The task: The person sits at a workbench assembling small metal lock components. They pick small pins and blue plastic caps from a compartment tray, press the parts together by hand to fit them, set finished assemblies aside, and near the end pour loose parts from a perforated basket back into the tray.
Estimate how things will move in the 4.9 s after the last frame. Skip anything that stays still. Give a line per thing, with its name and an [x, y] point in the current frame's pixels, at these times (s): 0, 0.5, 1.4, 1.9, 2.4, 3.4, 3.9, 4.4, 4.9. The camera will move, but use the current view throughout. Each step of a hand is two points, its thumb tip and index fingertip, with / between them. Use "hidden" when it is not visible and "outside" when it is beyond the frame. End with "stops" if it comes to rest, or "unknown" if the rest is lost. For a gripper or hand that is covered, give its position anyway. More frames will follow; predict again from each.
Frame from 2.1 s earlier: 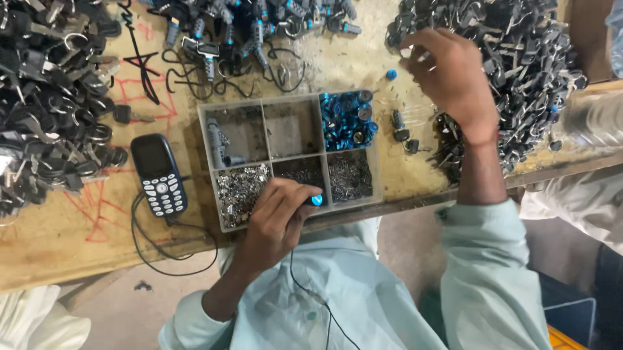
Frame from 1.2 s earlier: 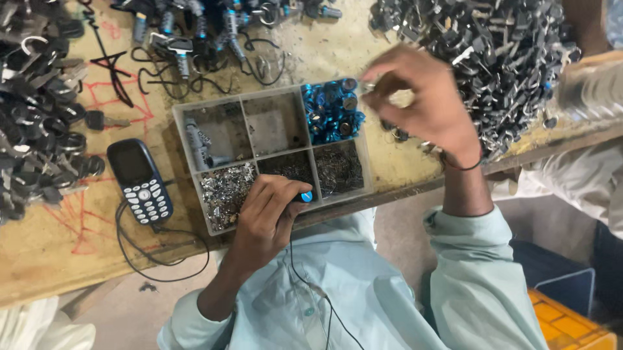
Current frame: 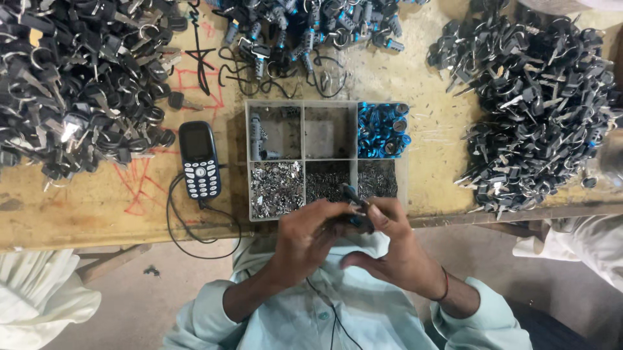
left hand: [342, 225]/[351, 207] [287, 199]/[280, 197] [282, 202]/[281, 197] [319, 217]/[320, 205] [330, 217]/[333, 207] [342, 219]/[344, 215] [341, 216]/[345, 214] [342, 222]/[346, 216] [320, 227]/[326, 224]
right hand: [357, 245]/[373, 208] [354, 195]/[353, 173] [341, 196]/[343, 190] [340, 211]/[338, 216] [343, 217]/[345, 211] [375, 207]/[378, 195] [355, 222]/[362, 212] [358, 219]/[362, 213] [282, 156]/[280, 146]

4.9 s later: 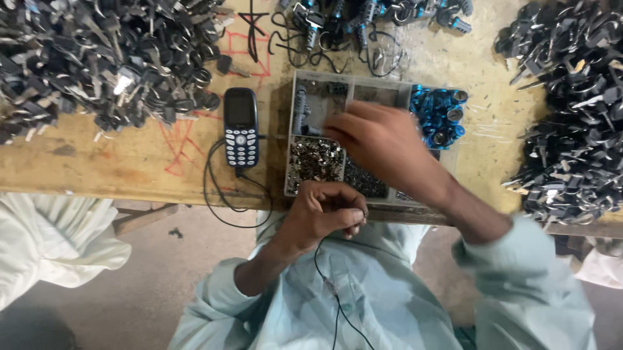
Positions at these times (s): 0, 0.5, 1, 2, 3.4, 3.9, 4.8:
grey lock cylinder with blue cap: hidden hidden hidden [381, 190] [383, 200] [394, 211] [400, 202]
left hand: [357, 213]/[364, 212] [357, 222]/[360, 220] [357, 221]/[360, 217] [366, 212]/[371, 209] [378, 204]/[371, 201] [384, 216]/[386, 206] [378, 222]/[382, 213]
right hand: [329, 135]/[328, 125] [326, 114]/[324, 102] [346, 108]/[346, 99] [391, 198]/[384, 180] [401, 217]/[385, 197] [455, 118]/[461, 112] [408, 209]/[412, 201]

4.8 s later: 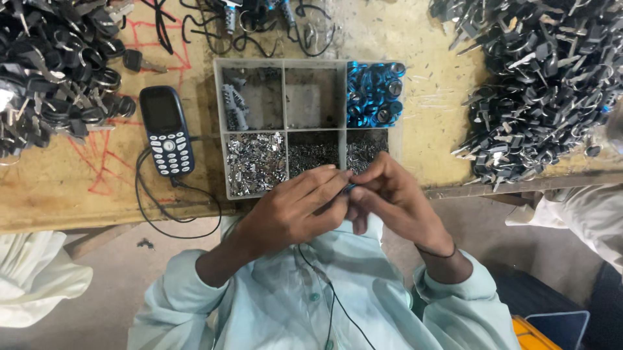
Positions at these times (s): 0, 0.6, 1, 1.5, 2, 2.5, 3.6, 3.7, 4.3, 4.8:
grey lock cylinder with blue cap: [348, 188] [340, 177] [344, 179] [343, 185] [347, 191] [350, 192] [415, 134] stops
pair of black keys on a ring: hidden hidden [496, 117] [471, 109] [390, 192] [370, 201] [412, 159] stops
left hand: [330, 211]/[330, 202] [326, 181]/[331, 165] [334, 191]/[335, 172] [335, 199]/[337, 176] [330, 200]/[344, 182] [329, 210]/[343, 186] [269, 173]/[260, 168] [279, 168]/[275, 157] [321, 166]/[324, 153] [322, 168]/[323, 159]
right hand: [361, 191]/[364, 182] [503, 60]/[527, 40] [483, 133]/[496, 111] [459, 117]/[461, 104] [384, 196]/[392, 180] [361, 207]/[365, 186] [327, 176]/[322, 161] [325, 163]/[322, 150] [335, 155]/[323, 153] [340, 156]/[336, 137]

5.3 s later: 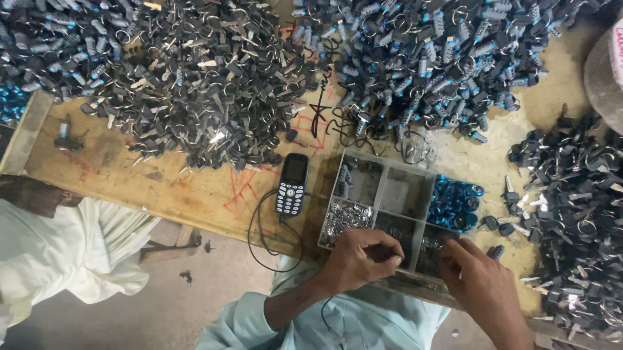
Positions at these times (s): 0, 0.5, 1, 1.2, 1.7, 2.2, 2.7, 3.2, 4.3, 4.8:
grey lock cylinder with blue cap: hidden hidden hidden hidden hidden hidden [408, 258] [408, 265] [412, 273] [415, 271]
blue cap: hidden hidden hidden hidden hidden hidden hidden hidden [476, 209] [464, 212]
left hand: [398, 261]/[399, 255] [408, 259]/[413, 256] [407, 271]/[411, 262] [404, 267]/[410, 264] [391, 268]/[393, 265] [385, 271]/[388, 270] [397, 263]/[393, 262] [398, 266]/[393, 266] [405, 278]/[409, 270] [408, 279]/[410, 271]
right hand: [444, 262]/[450, 257] [419, 270]/[427, 262] [422, 276]/[430, 270] [424, 274]/[421, 270] [435, 231]/[434, 220] [381, 178]/[379, 166] [412, 269]/[413, 247] [419, 269]/[414, 253] [475, 210]/[478, 210] [464, 224]/[467, 203]

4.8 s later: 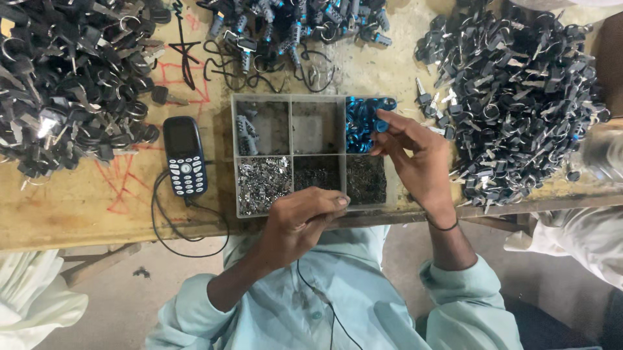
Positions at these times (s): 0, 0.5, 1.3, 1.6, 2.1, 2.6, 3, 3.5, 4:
grey lock cylinder with blue cap: [416, 161] [416, 161] [416, 161] [414, 150] [355, 150] [358, 149] [362, 148] [367, 147] [340, 184]
pair of black keys on a ring: [411, 184] [411, 184] [411, 184] [415, 175] [373, 185] [355, 197] [345, 211] [360, 181] [353, 204]
grey lock cylinder with blue cap: [345, 203] [347, 203] [346, 214] [339, 201] [349, 199] [343, 209] [342, 220] [349, 192] [346, 210]
blue cap: [381, 125] [350, 205] [349, 213] [343, 201] [352, 198] [348, 210] [345, 220] [351, 192] hidden
left hand: [340, 213]/[339, 205] [327, 217]/[341, 206] [338, 219]/[349, 203] [336, 204]/[342, 191] [335, 210]/[344, 188] [332, 216]/[339, 195] [336, 227]/[336, 211] [341, 204]/[342, 181] [342, 216]/[348, 197]
right hand: [383, 138]/[382, 115] [366, 214]/[355, 205] [401, 200]/[401, 180] [412, 195]/[423, 177] [367, 194]/[397, 188] [361, 202]/[383, 194] [363, 215]/[369, 206] [379, 199]/[394, 184] [375, 205]/[378, 193]

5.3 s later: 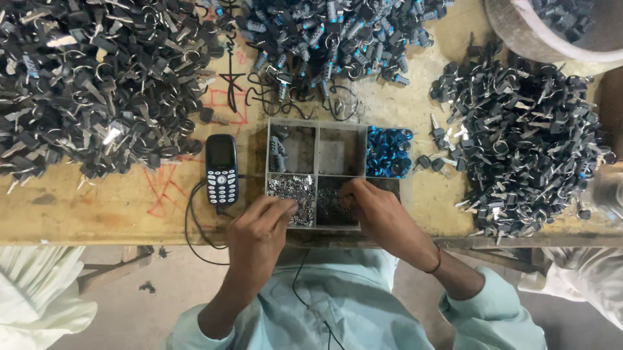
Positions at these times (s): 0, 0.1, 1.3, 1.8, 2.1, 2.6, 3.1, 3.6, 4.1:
left hand: [293, 209]/[292, 203] [295, 209]/[295, 199] [340, 215]/[344, 203] [341, 218]/[347, 207] [341, 221]/[346, 211] [335, 222]/[337, 213] [335, 217]/[334, 213] [351, 220]/[357, 218] [353, 231]/[354, 227]
right hand: [354, 206]/[348, 196] [352, 204]/[350, 199] [356, 212]/[346, 207] [357, 219]/[352, 212] [357, 224]/[351, 219] [353, 226]/[354, 210] [389, 217]/[397, 211] [362, 228]/[365, 224] [365, 227]/[372, 224]

